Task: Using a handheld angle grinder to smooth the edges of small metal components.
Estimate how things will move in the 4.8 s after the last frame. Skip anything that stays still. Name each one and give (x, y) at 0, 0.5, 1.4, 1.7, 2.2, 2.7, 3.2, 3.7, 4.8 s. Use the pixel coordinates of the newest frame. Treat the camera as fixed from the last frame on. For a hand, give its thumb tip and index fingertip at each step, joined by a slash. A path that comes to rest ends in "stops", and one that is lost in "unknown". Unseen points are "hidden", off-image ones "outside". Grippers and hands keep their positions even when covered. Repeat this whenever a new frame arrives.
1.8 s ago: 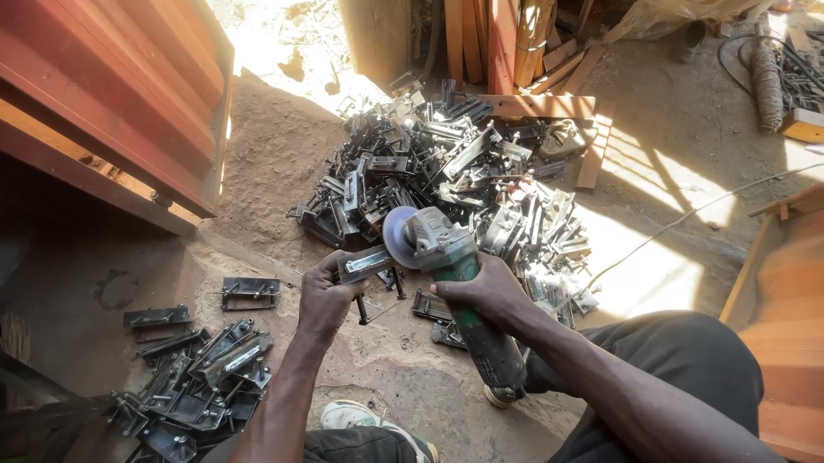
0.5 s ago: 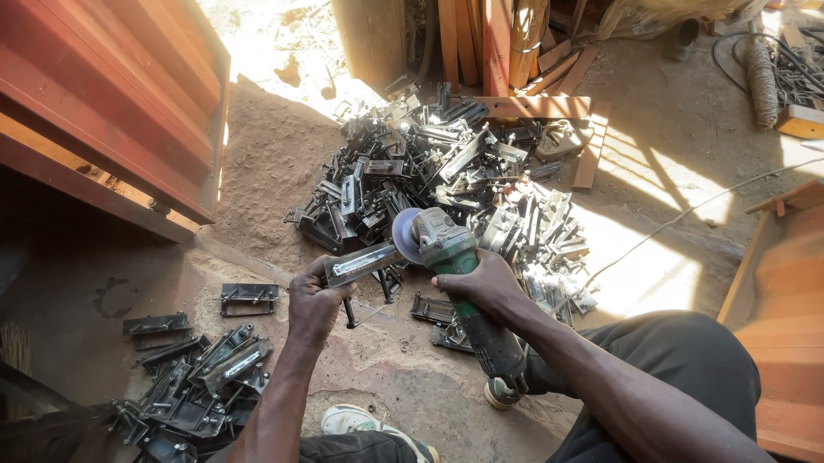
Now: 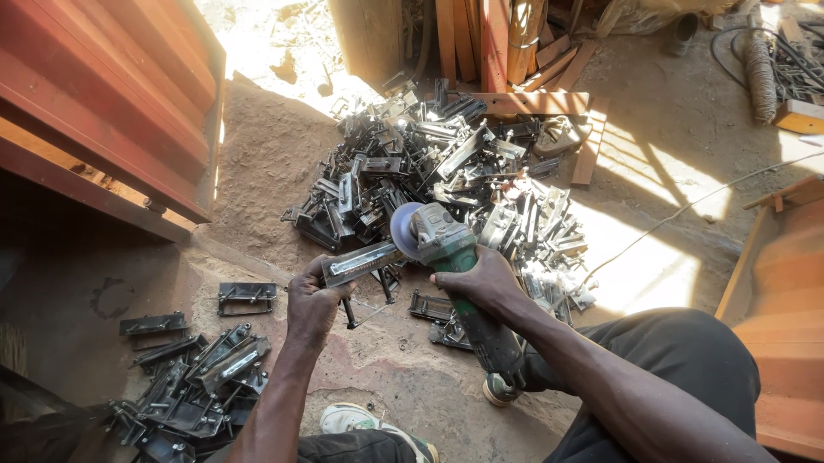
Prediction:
green angle grinder: (461, 286) (460, 286) (461, 286) (459, 286) (454, 293) (461, 297) (454, 301) (452, 301) (443, 312)
metal bracket with bolts: (360, 264) (359, 264) (361, 264) (358, 263) (360, 267) (350, 253) (310, 274) (345, 276) (347, 283)
left hand: (359, 287)/(350, 265) (358, 287)/(349, 266) (357, 286)/(349, 268) (355, 285)/(347, 267) (364, 288)/(355, 269) (349, 271)/(338, 255) (336, 276)/(313, 281) (304, 268)/(304, 276) (326, 273)/(322, 281)
right hand: (429, 278)/(456, 268) (427, 279)/(453, 270) (423, 279)/(450, 273) (422, 280)/(446, 276) (414, 292)/(439, 284) (424, 289)/(448, 284) (413, 301)/(440, 293) (411, 299)/(437, 293) (402, 310)/(430, 302)

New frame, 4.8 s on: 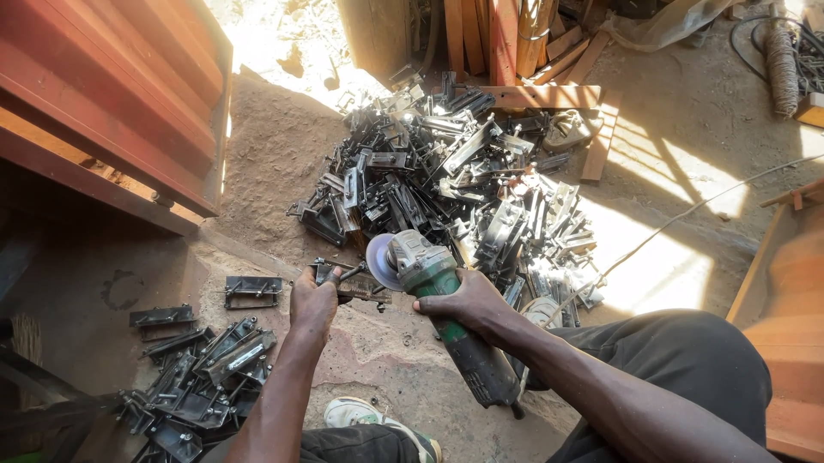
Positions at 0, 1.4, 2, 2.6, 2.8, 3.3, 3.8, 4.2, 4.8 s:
green angle grinder: (445, 313) (443, 308) (445, 306) (452, 305) (456, 305) (456, 306) (454, 303) stops
metal bracket with bolts: (350, 280) (354, 283) (355, 282) (351, 271) (353, 272) (350, 271) (347, 269) stops
right hand: (403, 310)/(432, 302) (407, 306)/(433, 299) (409, 304)/(435, 299) (404, 301)/(432, 300) (413, 299)/(438, 297) (414, 299)/(440, 297) (413, 296)/(440, 294) (414, 295)/(440, 293) (416, 290)/(440, 291)

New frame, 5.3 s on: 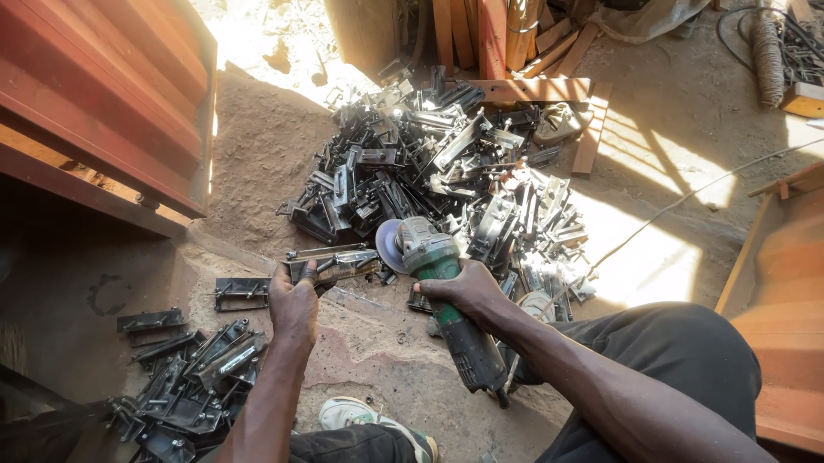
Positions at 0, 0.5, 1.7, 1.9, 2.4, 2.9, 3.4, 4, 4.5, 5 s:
green angle grinder: (445, 297) (447, 298) (443, 300) (435, 304) (448, 296) (439, 305) (446, 326) (463, 354) (464, 326) (472, 282)
metal bracket with bolts: (332, 264) (331, 261) (332, 266) (335, 268) (343, 268) (297, 287) (277, 324) stops
metal bracket with bolts: hidden hidden hidden hidden hidden hidden hidden (345, 242) (361, 239) (381, 297)
left hand: (304, 265)/(302, 268) (301, 266)/(299, 268) (309, 263)/(305, 268) (320, 262)/(316, 268) (317, 262)/(315, 266) (302, 290)/(291, 299) (334, 295)/(329, 296) (369, 264)/(327, 237) (356, 269)/(357, 252) (378, 303)/(376, 296)
right hand: (401, 291)/(428, 289) (402, 294)/(429, 290) (399, 295)/(428, 294) (389, 308)/(419, 301) (407, 288)/(434, 287) (396, 302)/(422, 300) (408, 322)/(432, 318) (429, 339)/(443, 330) (430, 312)/(443, 304) (431, 270)/(457, 271)

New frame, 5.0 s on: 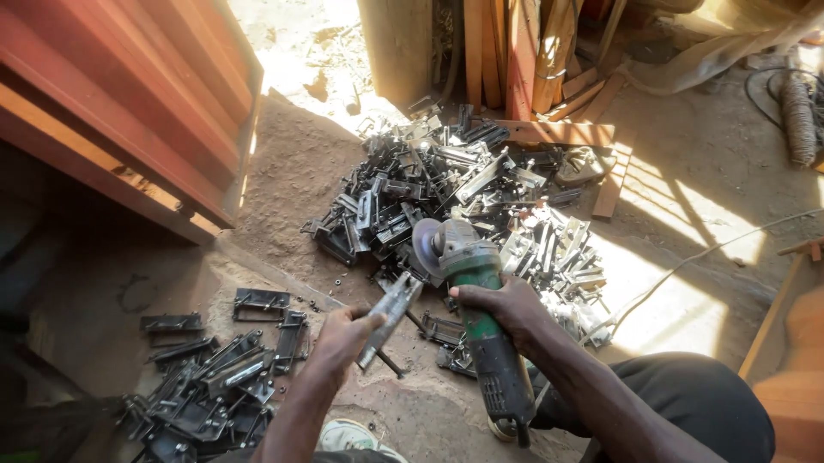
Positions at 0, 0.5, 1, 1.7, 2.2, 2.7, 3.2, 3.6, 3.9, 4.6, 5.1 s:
green angle grinder: (482, 313) (486, 315) (482, 330) (481, 337) (470, 337) (447, 336) (440, 339) (438, 341) (438, 345) stops
metal bracket with bolts: (390, 319) (379, 323) (399, 334) (372, 350) (347, 350) (335, 326) (351, 306) (356, 307) (360, 318) stops
left hand: (387, 324)/(385, 317) (388, 319)/(372, 304) (417, 334)/(393, 312) (383, 371)/(390, 336) (348, 347)/(340, 324) (335, 320)/(326, 314) (347, 318)/(340, 301) (360, 311)/(351, 303) (364, 323)/(360, 313) (361, 324)/(355, 319) (353, 320)/(346, 313)
right hand: (443, 298)/(467, 301) (454, 301)/(465, 292) (453, 316)/(463, 308) (445, 324)/(465, 322) (432, 325)/(452, 323) (410, 327)/(434, 323) (399, 334)/(422, 330) stops

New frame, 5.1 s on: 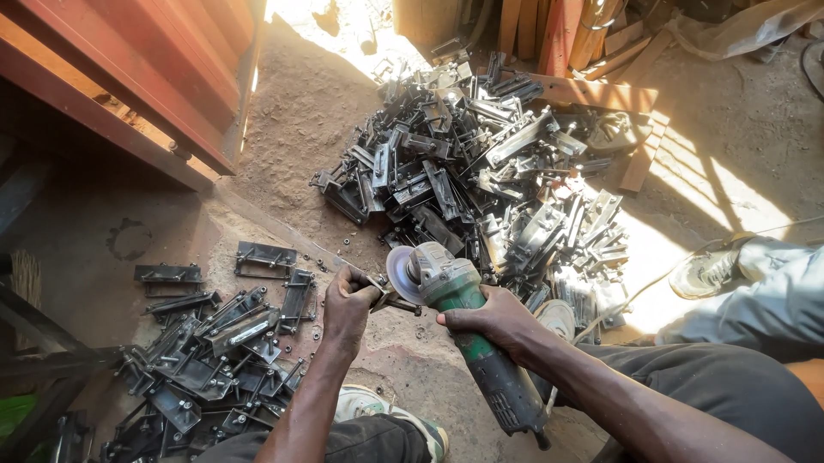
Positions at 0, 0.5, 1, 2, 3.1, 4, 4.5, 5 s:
green angle grinder: (471, 332) (470, 331) (473, 326) (469, 325) (472, 319) (476, 314) (481, 314) (484, 313)
left hand: (375, 293)/(367, 285) (375, 300)/(368, 288) (378, 300)/(373, 287) (371, 296)/(364, 284) (361, 295)/(355, 284) (352, 287)/(344, 272) stops
right hand: (434, 318)/(454, 311) (435, 321)/(455, 313) (435, 317)/(456, 310) (430, 313)/(451, 307) (440, 306)/(460, 304) (442, 301)/(466, 297) (447, 301)/(469, 299) (447, 297)/(470, 296)

